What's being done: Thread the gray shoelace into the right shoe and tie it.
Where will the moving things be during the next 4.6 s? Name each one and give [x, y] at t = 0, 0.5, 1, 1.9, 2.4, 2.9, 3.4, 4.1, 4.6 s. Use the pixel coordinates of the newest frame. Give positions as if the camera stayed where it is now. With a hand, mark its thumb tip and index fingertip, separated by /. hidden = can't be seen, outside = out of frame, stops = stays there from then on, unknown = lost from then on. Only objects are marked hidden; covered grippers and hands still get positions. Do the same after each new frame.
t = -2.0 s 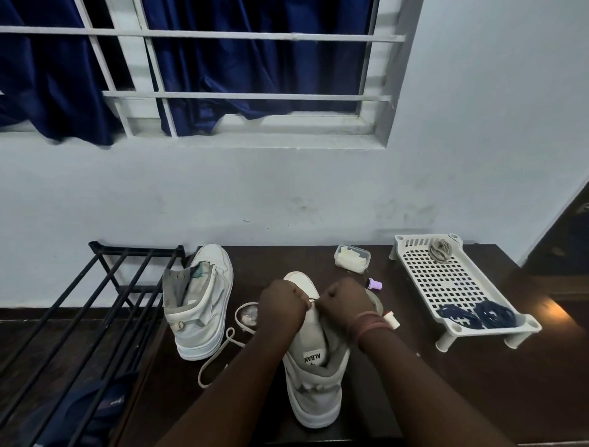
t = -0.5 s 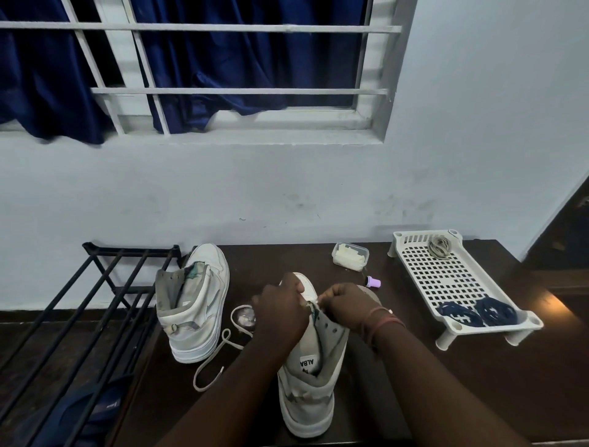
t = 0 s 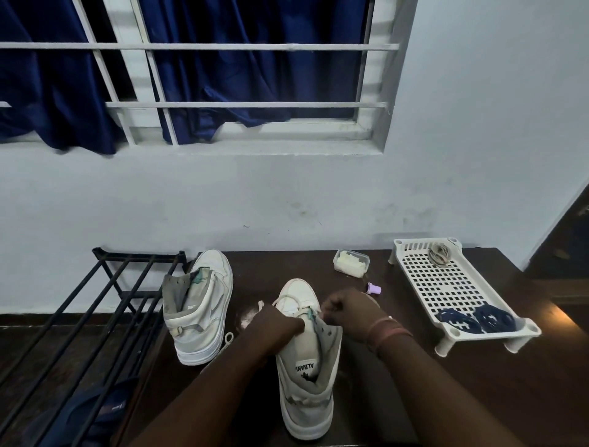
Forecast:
gray shoelace: [313, 312] [309, 310] [329, 306] [299, 307] [297, 253] [339, 221] [340, 126] [347, 73] [350, 70]
left hand: [300, 326]/[282, 323] [297, 325]/[281, 330] [294, 321]/[275, 332] [272, 271]/[266, 289] [283, 199]/[297, 174] [266, 150]/[271, 171] outside outside outside
right hand: [326, 317]/[326, 320] [324, 311]/[332, 319] [372, 288]/[382, 299] [334, 290]/[342, 291] [325, 196]/[322, 206] [316, 121]/[318, 153] outside outside outside

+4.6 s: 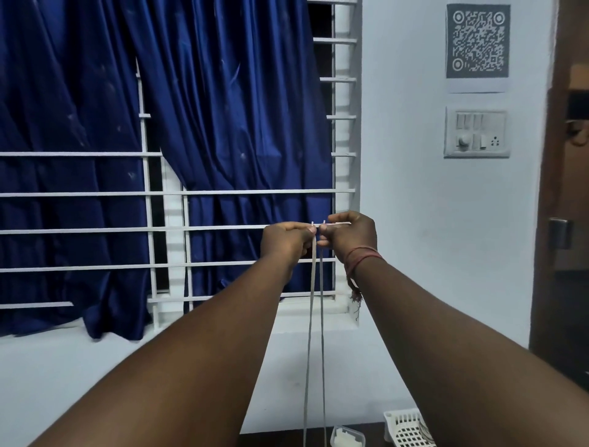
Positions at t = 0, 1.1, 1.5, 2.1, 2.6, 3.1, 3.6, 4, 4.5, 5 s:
gray shoelace: [321, 323] [319, 358] outside outside outside outside outside outside outside outside
left hand: [312, 230]/[314, 231] [298, 256]/[301, 260] [291, 392]/[298, 396] outside outside outside outside outside outside outside
right hand: [321, 230]/[327, 223] [323, 254]/[324, 246] [323, 370]/[316, 372] outside outside outside outside outside outside outside

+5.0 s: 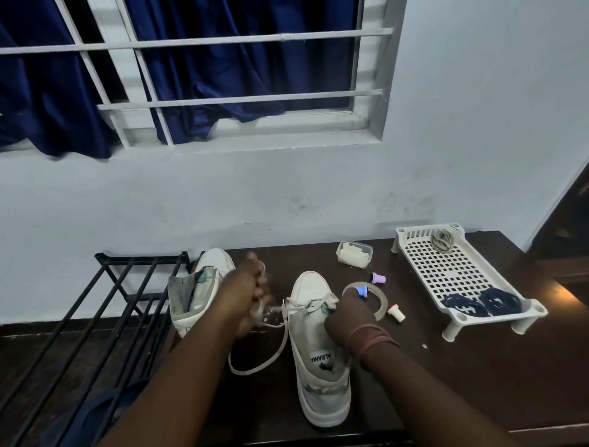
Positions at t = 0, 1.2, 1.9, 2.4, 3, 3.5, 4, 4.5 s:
gray shoelace: [274, 318] [287, 311] [275, 331] [279, 338] [280, 299] [273, 289] [306, 280] [321, 284]
left hand: [261, 252]/[275, 261] [278, 305]/[266, 305] [288, 254]/[286, 260] [309, 303]/[300, 316] [280, 233]/[294, 222] [234, 257]/[232, 252] [293, 276]/[297, 280] [317, 281]/[319, 291]
right hand: [339, 316]/[350, 300] [337, 312]/[343, 296] [303, 272]/[308, 283] [318, 274]/[317, 282] [288, 258]/[284, 286] [345, 268]/[342, 281] [335, 288]/[329, 290] [324, 300]/[342, 303]

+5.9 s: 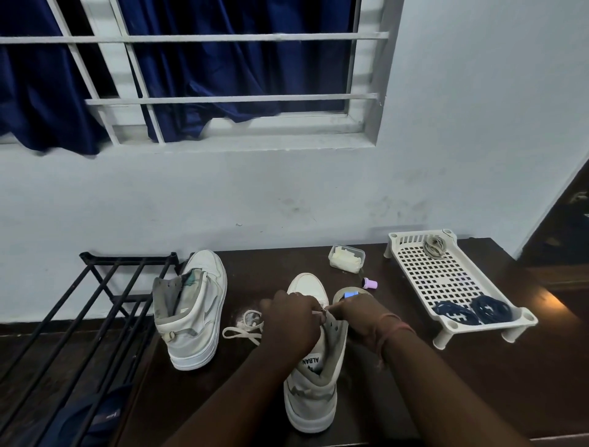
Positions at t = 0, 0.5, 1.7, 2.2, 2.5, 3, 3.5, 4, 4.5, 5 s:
gray shoelace: [250, 326] [315, 311] [317, 311] [313, 310] [311, 310] [311, 313] [312, 310] [302, 316] [301, 317] [297, 316]
left hand: [317, 309]/[315, 304] [305, 314]/[283, 314] [286, 311]/[286, 318] [303, 310]/[307, 326] [292, 309]/[285, 324] [279, 307]/[271, 322] [307, 322]/[294, 331] [292, 328]/[297, 325] [297, 323]/[300, 322] [303, 321]/[301, 336]
right hand: [327, 315]/[329, 316] [336, 310]/[337, 316] [331, 317]/[332, 319] [347, 321]/[349, 326] unknown

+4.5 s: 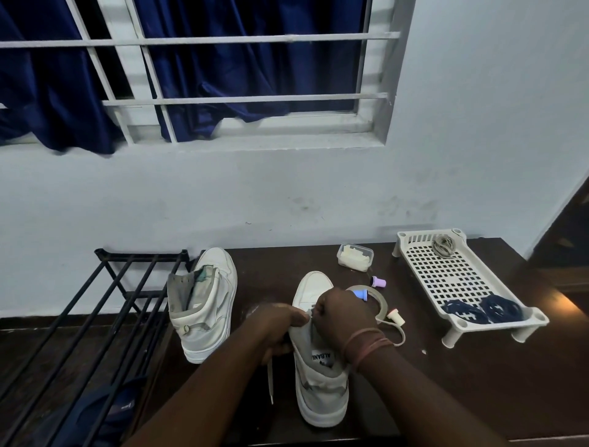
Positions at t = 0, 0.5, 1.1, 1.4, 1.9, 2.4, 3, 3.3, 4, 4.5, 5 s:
gray shoelace: [311, 313] [307, 312] [274, 335] [291, 290] [289, 290] [295, 291] [295, 329] [296, 300] [277, 292] [282, 301] [279, 288]
left hand: [307, 319]/[310, 319] [313, 317]/[311, 332] [291, 320]/[279, 332] [261, 243]/[266, 250] [264, 260]/[255, 263] [280, 267]/[284, 287] [294, 328]/[291, 329] [288, 286]/[277, 306] [286, 236]/[298, 242] [291, 235]/[304, 237] [239, 250]/[241, 249]
right hand: [320, 308]/[324, 314] [323, 313]/[314, 308] [340, 310]/[339, 298] [343, 307]/[344, 295] [346, 310]/[349, 296] [348, 307]/[353, 292] [343, 308]/[350, 292] [330, 282]/[340, 289] [286, 278]/[289, 274] [275, 259]/[280, 262] [344, 275]/[351, 288]

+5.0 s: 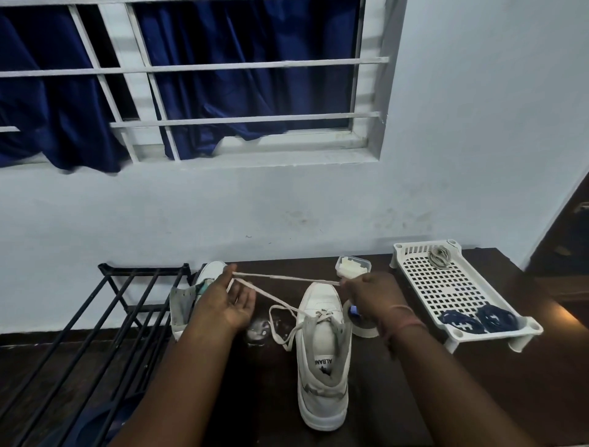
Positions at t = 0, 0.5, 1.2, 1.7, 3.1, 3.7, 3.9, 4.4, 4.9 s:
gray shoelace: [278, 300] [310, 310] [268, 324] [266, 323] [331, 318] [349, 323] [327, 319] [324, 316] [322, 319]
left hand: [239, 263]/[242, 263] [314, 292]/[328, 283] [331, 312]/[336, 315] [334, 317]/[335, 320] [318, 325]/[305, 328] [317, 324]/[308, 337] [316, 325]/[307, 336] [304, 289]/[306, 324] [281, 308]/[274, 321]
right hand: [341, 287]/[348, 299] [323, 297]/[327, 287] [342, 320]/[348, 325] [346, 332]/[344, 329] [378, 261]/[383, 270] [380, 303]/[402, 304] [354, 329]/[351, 329] [352, 315]/[361, 322] [364, 323]/[369, 325]

